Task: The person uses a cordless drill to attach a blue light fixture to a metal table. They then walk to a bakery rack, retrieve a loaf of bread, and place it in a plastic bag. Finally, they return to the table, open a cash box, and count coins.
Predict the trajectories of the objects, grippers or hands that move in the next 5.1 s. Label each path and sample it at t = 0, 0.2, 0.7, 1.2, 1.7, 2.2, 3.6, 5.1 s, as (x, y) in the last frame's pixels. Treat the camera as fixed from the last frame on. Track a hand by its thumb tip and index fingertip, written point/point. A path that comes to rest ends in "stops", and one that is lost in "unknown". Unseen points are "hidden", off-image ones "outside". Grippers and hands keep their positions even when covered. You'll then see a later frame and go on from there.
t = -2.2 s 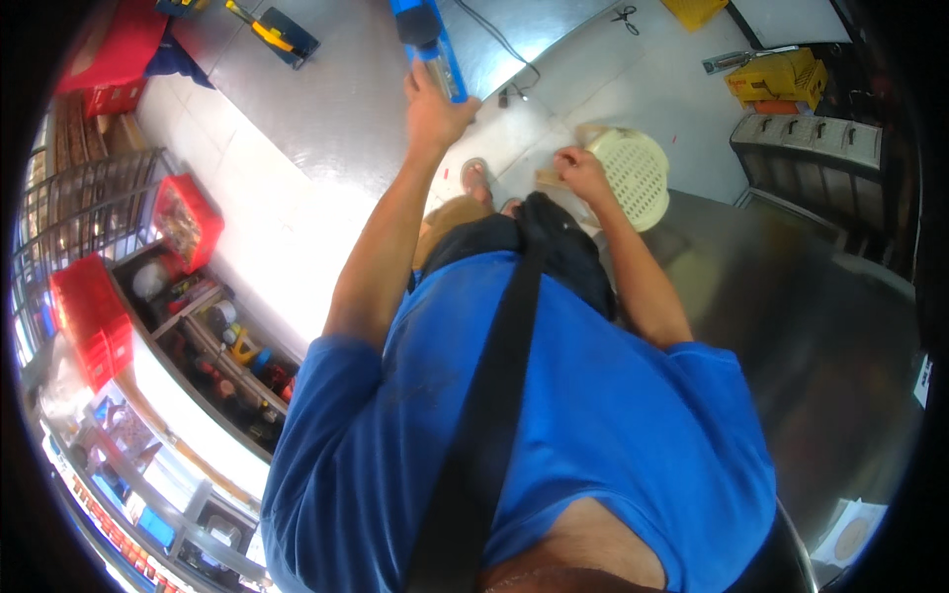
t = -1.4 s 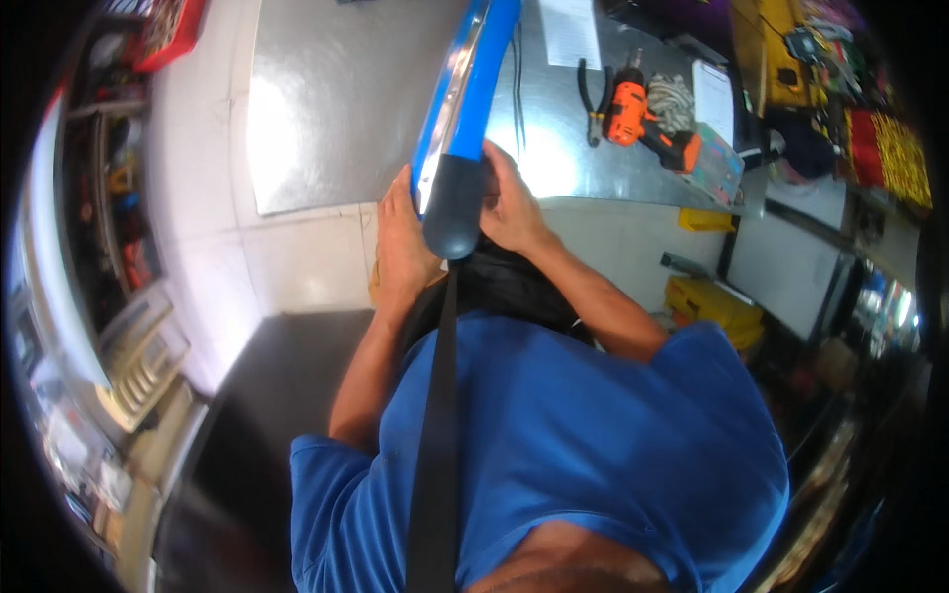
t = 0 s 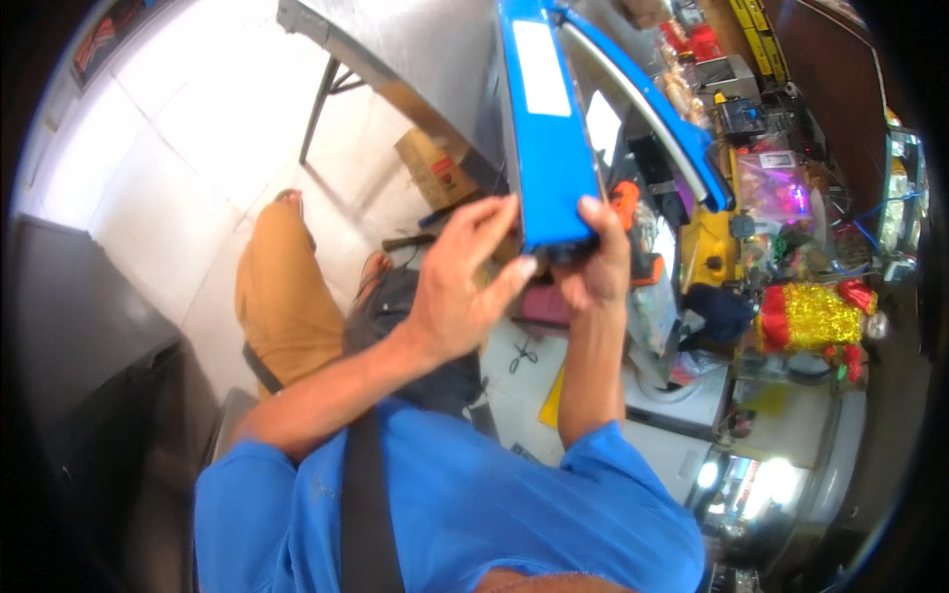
blue impulse heat sealer: (546, 119) (549, 119) (564, 192) (578, 209) (574, 193) (717, 117) (685, 38) (702, 32)
orange cordless drill: (629, 219) (629, 219) (629, 219) (629, 219) (629, 219) (629, 219) (623, 214) (816, 210)
left hand: (524, 268)/(515, 203) (518, 275)/(514, 212) (498, 142)/(585, 86) (504, 175)/(591, 139) (550, 237)/(644, 228) (683, 168)/(754, 91) (781, 37)/outside (792, 60)/outside
right hand: (587, 203)/(566, 168) (591, 227)/(568, 183) (622, 315)/(590, 248) (640, 326)/(601, 263) (655, 319)/(622, 258) (816, 246)/(790, 169) (612, 230)/(633, 198) (772, 179)/(780, 164)

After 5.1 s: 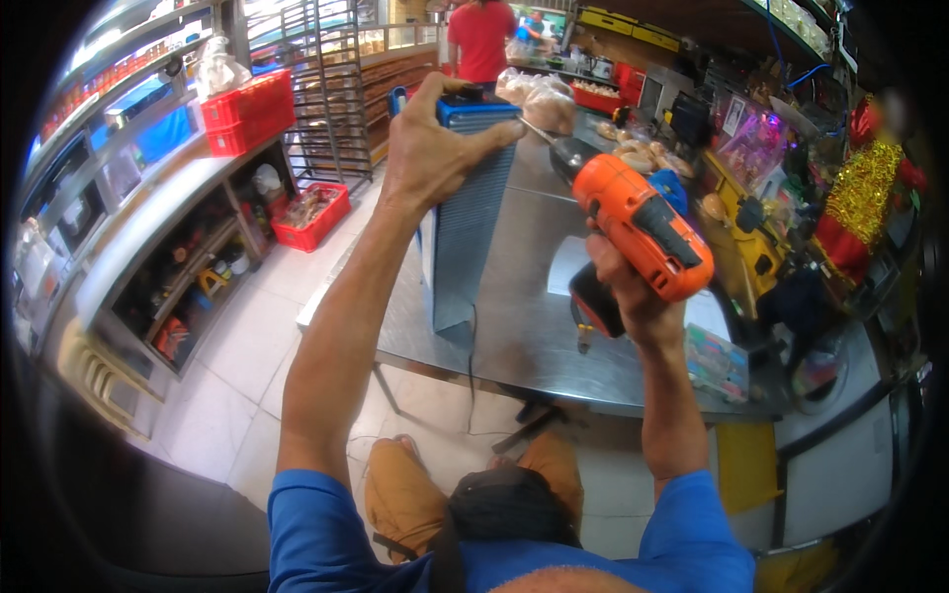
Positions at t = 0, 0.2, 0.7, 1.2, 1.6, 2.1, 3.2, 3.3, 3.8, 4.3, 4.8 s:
blue impulse heat sealer: (466, 211) (467, 212) (466, 215) (465, 217) (463, 218) (475, 221) (492, 226) (494, 225) (506, 228) (452, 283) (486, 334)
orange cordless drill: (635, 222) (637, 225) (642, 222) (641, 221) (640, 221) (647, 246) (656, 308) (653, 311) (674, 319) (552, 383) (514, 448)
left hand: (523, 134)/(470, 99) (527, 136)/(472, 97) (523, 139)/(475, 94) (521, 141)/(473, 90) (518, 143)/(475, 92) (529, 146)/(489, 92) (552, 185)/(548, 131) (553, 185)/(548, 132) (564, 187)/(556, 128) (440, 298)/(385, 220) (449, 383)/(400, 336)
right hand: (592, 245)/(597, 218) (595, 244)/(600, 221) (599, 238)/(605, 219) (601, 244)/(600, 220) (603, 244)/(599, 220) (612, 261)/(627, 200) (608, 320)/(608, 302) (608, 321)/(609, 301) (624, 332)/(626, 296) (507, 399)/(523, 337) (492, 462)/(499, 408)

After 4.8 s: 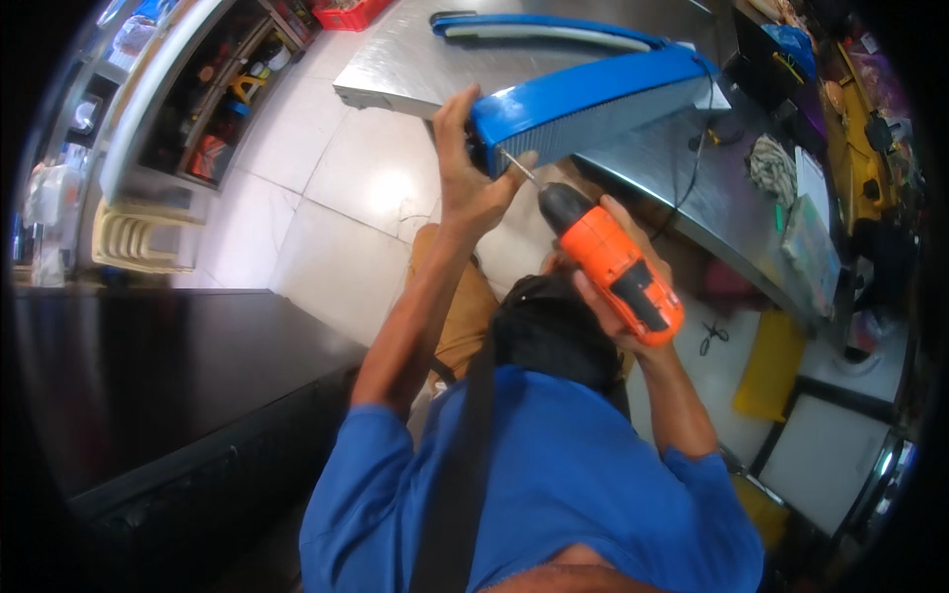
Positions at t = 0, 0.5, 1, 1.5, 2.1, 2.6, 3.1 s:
blue impulse heat sealer: (596, 104) (605, 99) (617, 101) (628, 102) stops
orange cordless drill: (611, 267) (658, 249) (659, 266) (649, 271) (635, 271) stops
left hand: (535, 159)/(474, 89) (551, 96)/(528, 61) (594, 142)/(562, 75) (605, 141)/(568, 79) stops
right hand: (577, 279)/(604, 207) (639, 271)/(620, 246) (625, 290)/(614, 274) (618, 289)/(628, 222) (625, 266)/(633, 200) (623, 255)/(630, 193) (614, 263)/(630, 200)

